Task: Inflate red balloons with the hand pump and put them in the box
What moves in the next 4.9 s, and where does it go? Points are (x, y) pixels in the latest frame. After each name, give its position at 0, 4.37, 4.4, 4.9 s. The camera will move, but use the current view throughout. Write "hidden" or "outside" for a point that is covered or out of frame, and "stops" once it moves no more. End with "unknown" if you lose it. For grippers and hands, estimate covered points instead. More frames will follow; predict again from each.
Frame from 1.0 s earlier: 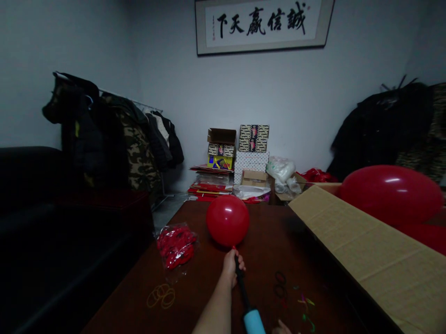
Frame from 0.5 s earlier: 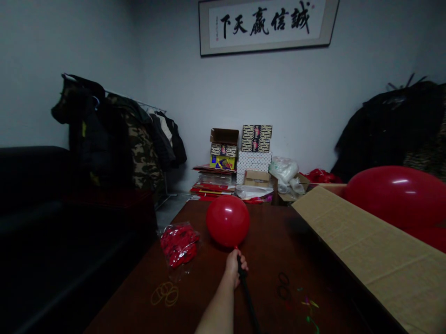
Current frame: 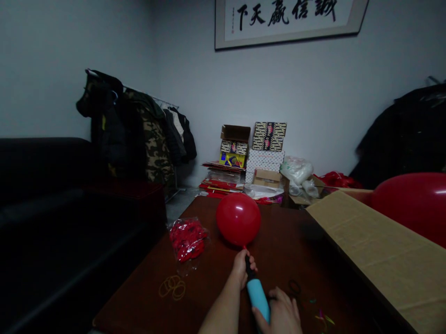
blue and black hand pump: (256, 293) (266, 332) outside (260, 319)

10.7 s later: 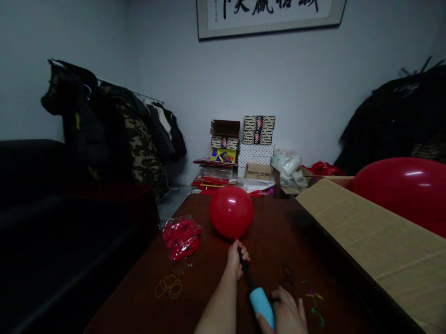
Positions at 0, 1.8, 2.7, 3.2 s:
blue and black hand pump: (257, 297) (255, 296) (257, 308) (253, 299)

